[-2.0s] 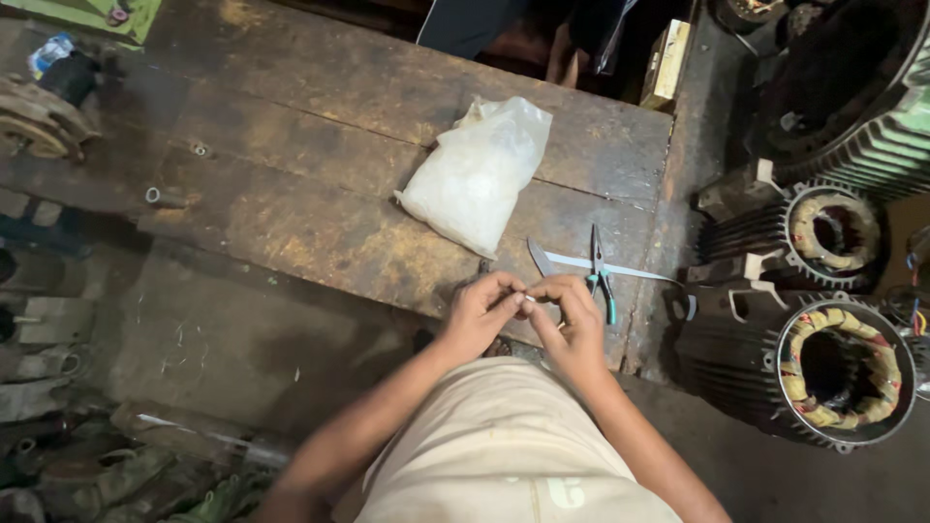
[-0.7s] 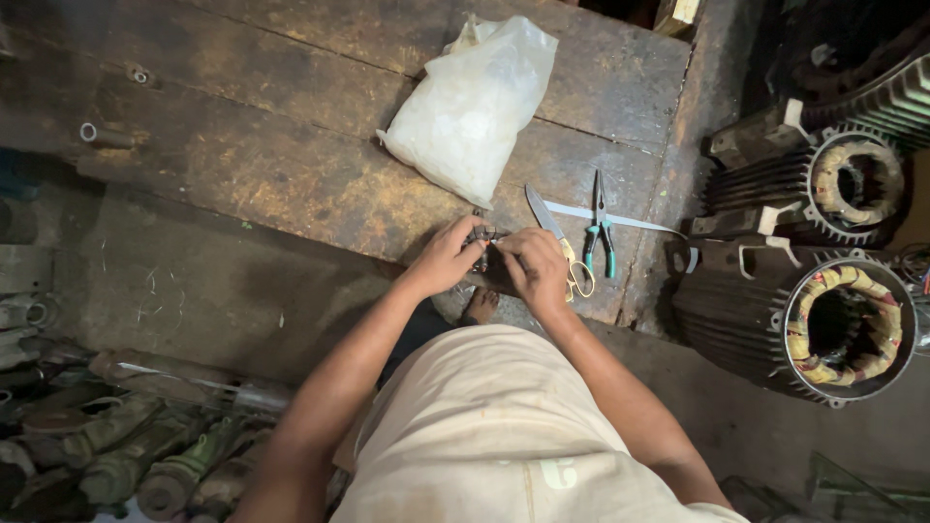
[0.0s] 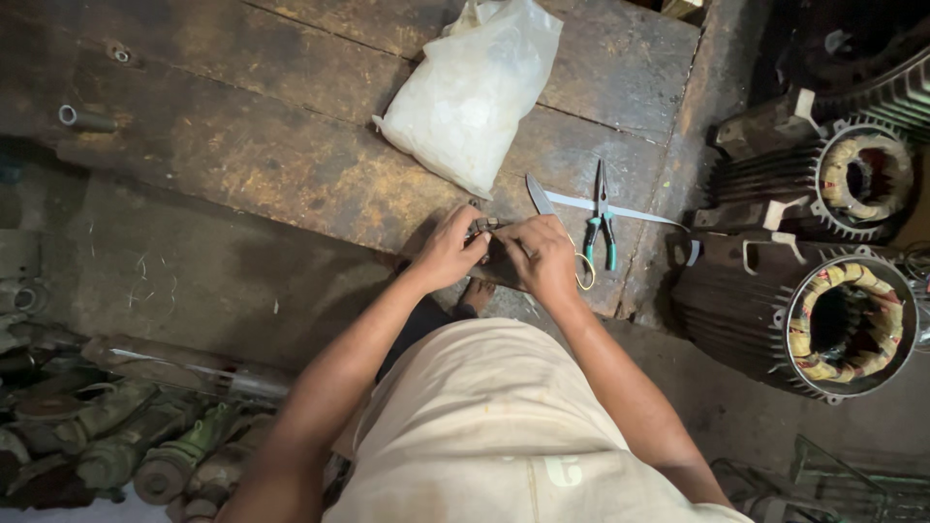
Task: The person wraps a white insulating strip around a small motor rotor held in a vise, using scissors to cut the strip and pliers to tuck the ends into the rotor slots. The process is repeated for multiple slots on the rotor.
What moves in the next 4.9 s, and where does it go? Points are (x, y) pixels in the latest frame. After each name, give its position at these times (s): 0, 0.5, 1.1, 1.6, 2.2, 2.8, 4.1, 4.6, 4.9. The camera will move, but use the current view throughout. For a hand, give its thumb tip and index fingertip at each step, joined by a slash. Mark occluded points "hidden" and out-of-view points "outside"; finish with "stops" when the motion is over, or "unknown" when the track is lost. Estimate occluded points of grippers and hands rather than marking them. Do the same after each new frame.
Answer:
gold-handled scissors: (552, 218) (552, 218) (552, 218) (552, 218) (562, 227) (577, 245) (552, 225) stops
small white insulation piece: hidden hidden hidden hidden hidden hidden (560, 227) (517, 310) (516, 327)
left hand: (486, 236)/(480, 218) (484, 237)/(480, 220) (484, 240)/(481, 218) (483, 239)/(478, 220) (489, 230)/(483, 216) (539, 191)/(541, 181) (552, 228)/(550, 223) (508, 309)/(508, 305) (507, 321)/(507, 314)
right hand: (505, 242)/(504, 232) (504, 245)/(501, 234) (499, 244)/(501, 235) (495, 240)/(502, 222) (541, 249)/(551, 238) (565, 283)/(556, 285) (585, 273)/(597, 248) (527, 325)/(533, 315) (523, 347)/(528, 334)

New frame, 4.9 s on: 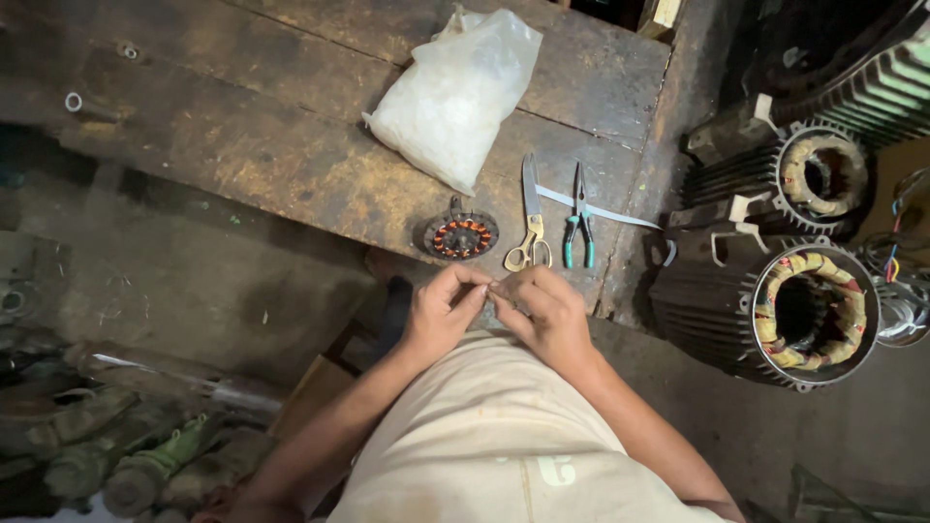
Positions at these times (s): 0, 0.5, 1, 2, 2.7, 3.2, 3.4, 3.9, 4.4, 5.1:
small copper-wound motor rotor: (461, 235) (461, 235) (461, 235) (475, 238) (470, 245) stops
small white insulation piece: (490, 288) (526, 278) (491, 268) hidden (456, 216) stops
left hand: (482, 286)/(483, 279) (510, 287)/(508, 281) (485, 274)/(484, 271) (456, 228)/(449, 192) (450, 224)/(459, 212) (455, 225)/(456, 217) (454, 225)/(457, 218) (456, 227)/(455, 218) (458, 227)/(456, 222) (460, 226)/(452, 212)
right hand: (495, 303)/(499, 289) (527, 279)/(528, 271) (499, 280)/(502, 269) (497, 228)/(498, 221) (469, 227)/(468, 218) (477, 227)/(474, 216) (475, 222)/(478, 212) (473, 230)/(469, 219) (475, 223)/(474, 215) (472, 228)/(466, 213)

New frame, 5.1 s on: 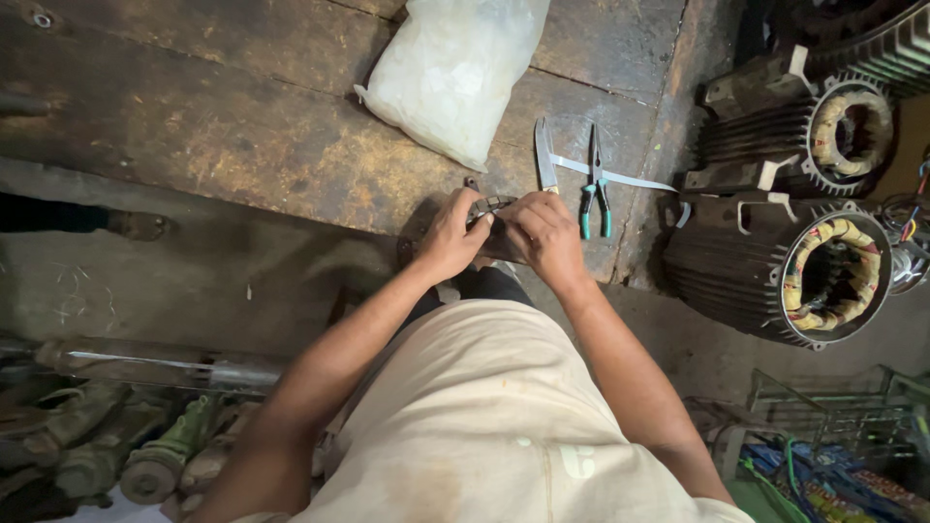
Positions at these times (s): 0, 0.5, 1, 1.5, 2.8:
left hand: (489, 217)/(478, 202) (488, 220)/(479, 202) (477, 223)/(471, 201) (479, 221)/(471, 200) (472, 239)/(472, 213)

